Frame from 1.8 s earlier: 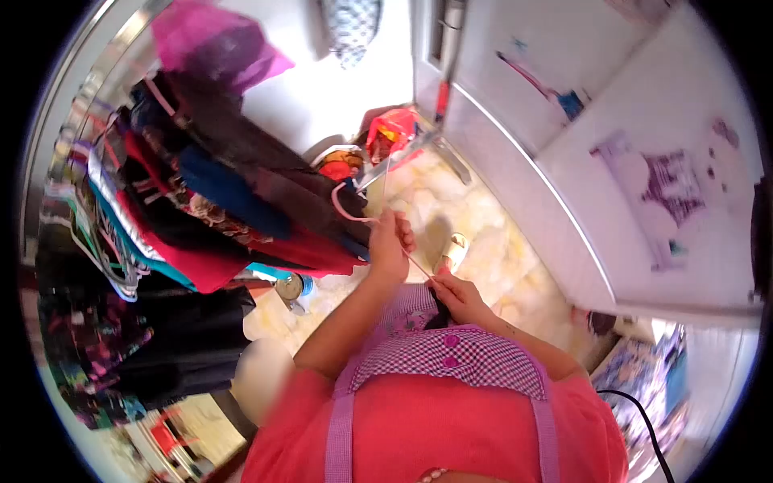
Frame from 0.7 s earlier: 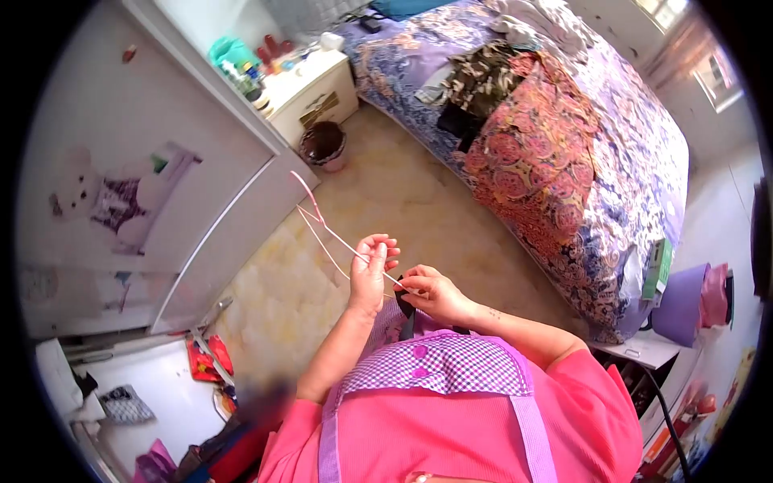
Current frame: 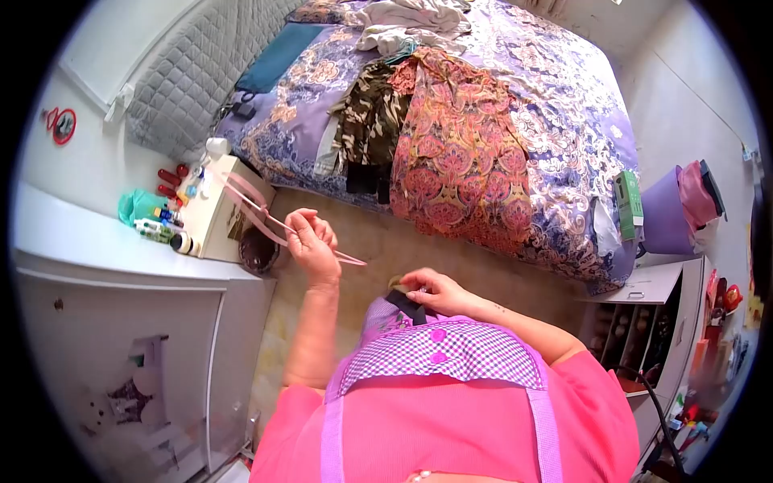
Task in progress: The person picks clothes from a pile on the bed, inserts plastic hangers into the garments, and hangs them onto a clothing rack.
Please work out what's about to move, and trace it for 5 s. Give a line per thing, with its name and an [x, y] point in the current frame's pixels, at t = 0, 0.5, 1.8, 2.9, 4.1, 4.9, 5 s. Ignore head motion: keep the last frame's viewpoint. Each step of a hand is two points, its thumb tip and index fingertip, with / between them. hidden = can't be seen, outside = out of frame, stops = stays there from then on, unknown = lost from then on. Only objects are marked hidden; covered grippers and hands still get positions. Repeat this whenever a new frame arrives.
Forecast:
empty pink plastic hanger: [280, 225] [356, 140] [415, 107] [348, 467] [420, 475] outside outside
orange-pink paisley dress on white hanger: [461, 151] [461, 151] [446, 151] [324, 277] [284, 428] outside outside
left hand: [296, 214]/[312, 214] [370, 147]/[384, 155] [428, 111]/[439, 119] [348, 463]/[359, 444] [393, 476]/[383, 459] outside outside
right hand: [410, 296]/[404, 282] [423, 219]/[419, 218] [489, 75]/[489, 73] [377, 270]/[362, 253] [270, 411]/[237, 430] outside outside

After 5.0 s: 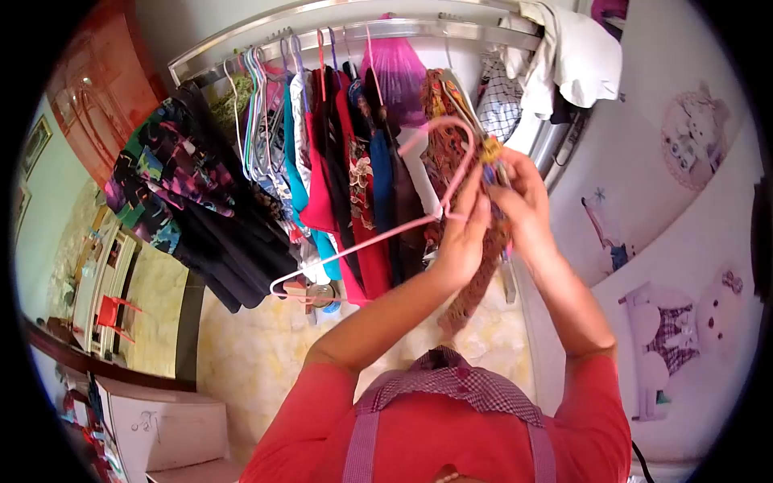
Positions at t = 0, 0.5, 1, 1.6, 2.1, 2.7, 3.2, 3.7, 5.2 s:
empty pink plastic hanger: [399, 235] [367, 148] [358, 164] [343, 276] [387, 303] [521, 295] [564, 453] hidden hidden
orange-pink paisley dress on white hanger: [465, 193] [425, 172] [413, 189] [408, 178] [386, 183] stops
left hand: [484, 199]/[479, 167] [437, 97]/[428, 83] [416, 111]/[409, 99] [384, 223]/[393, 207] [463, 295]/[475, 300] [520, 320]/[529, 329] [525, 482]/outside unknown
right hand: [494, 188]/[495, 152] [440, 86]/[437, 72] [416, 101]/[415, 85] [413, 135]/[418, 114] [470, 297]/[461, 295] [500, 368]/[491, 364] outside/[473, 482] outside unknown

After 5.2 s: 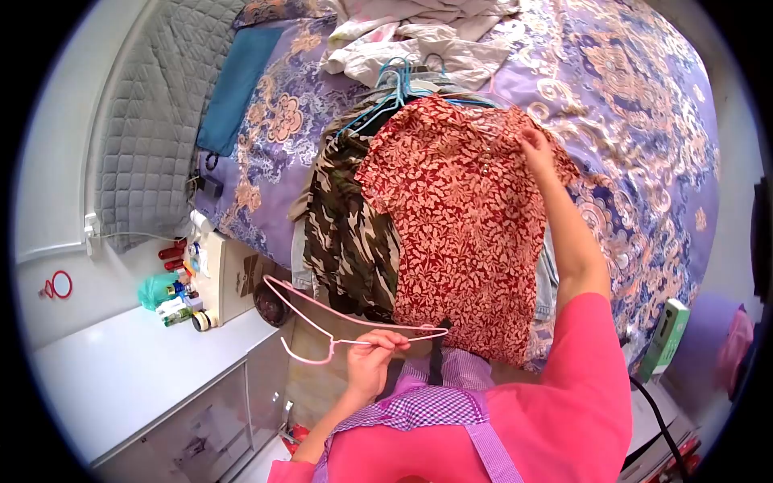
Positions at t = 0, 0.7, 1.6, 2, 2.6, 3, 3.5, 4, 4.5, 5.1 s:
empty pink plastic hanger: [338, 328] [324, 325] [228, 468] outside outside outside outside outside outside outside
red floral top on pink hanger: [465, 217] [465, 214] [385, 377] [338, 452] [270, 466] [263, 475] outside outside outside outside
left hand: [390, 345]/[389, 346] [368, 351]/[368, 349] [248, 475]/[234, 463] outside outside outside outside outside outside outside
right hand: [520, 140]/[522, 129] [538, 121]/[541, 117] outside/[390, 482] outside outside outside outside outside outside outside

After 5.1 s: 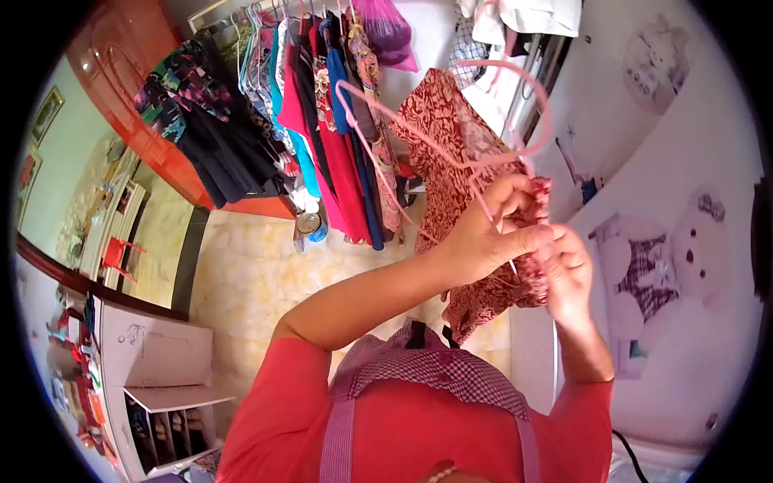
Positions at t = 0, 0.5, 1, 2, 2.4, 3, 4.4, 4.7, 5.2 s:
empty pink plastic hanger: [441, 163] [426, 37] [369, 2] [298, 39] [301, 39] [281, 41] [328, 75] [399, 161] [469, 311]
orange-pink paisley dress on white hanger: [374, 121] [374, 121] [374, 121] [374, 121] [392, 97] [381, 103] [373, 110] stops
red floral top on pink hanger: [471, 193] [464, 126] [433, 120] [409, 109] [413, 112] [386, 125] stops
left hand: [547, 228]/[541, 188] [506, 82]/[501, 71] [409, 15]/[411, 17] [342, 30]/[337, 26] [357, 31]/[354, 30] [341, 29]/[342, 27] [376, 70]/[381, 68] [441, 178]/[443, 178] [457, 357]/[462, 361]
right hand: [542, 251]/[536, 230] [498, 123]/[486, 92] [403, 35]/[399, 27] [369, 33]/[367, 30] [371, 28]/[368, 17] [351, 32]/[349, 26] [390, 103]/[388, 114] [448, 219]/[442, 224] [439, 379]/[438, 376]

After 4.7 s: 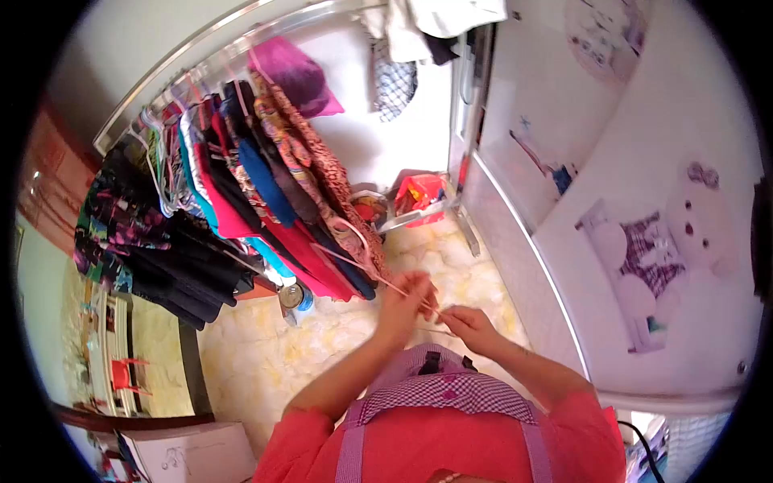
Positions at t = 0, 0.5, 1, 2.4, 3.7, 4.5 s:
empty pink plastic hanger: [368, 272] [492, 399] outside hidden outside outside
left hand: [423, 282]/[425, 277] [492, 440]/[498, 439] outside unknown
right hand: [444, 319]/[438, 321] [481, 454]/[479, 450] outside unknown

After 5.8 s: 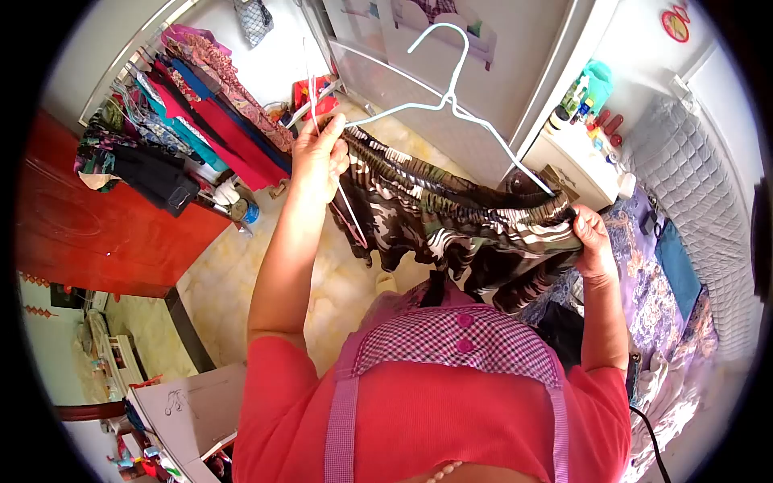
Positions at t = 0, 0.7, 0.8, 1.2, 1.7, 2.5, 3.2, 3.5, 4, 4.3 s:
empty pink plastic hanger: [326, 145] [233, 117] [232, 126] [240, 67] [253, 31] [178, 50] [189, 51] [214, 58] [271, 55] [330, 51]
camouflage shorts on blue hanger: [453, 223] [381, 157] [373, 150] [312, 115] [281, 67] [213, 36] [231, 78] stops
left hand: [339, 119]/[336, 119] [223, 110]/[236, 104] [223, 111]/[233, 109] [258, 51]/[274, 41] [278, 30]/[279, 13] [206, 30]/[200, 19] [210, 34]/[203, 25] [235, 40]/[233, 37] [300, 47]/[307, 47] [319, 73]/[313, 79]
right hand: [578, 219]/[561, 215] [380, 76]/[378, 91] [354, 65]/[358, 77] [305, 34]/[306, 43] [277, 17]/[273, 22] [195, 23]/[197, 27] [202, 32]/[200, 31] [246, 42]/[243, 48] [303, 62]/[298, 68] [348, 77]/[342, 80]

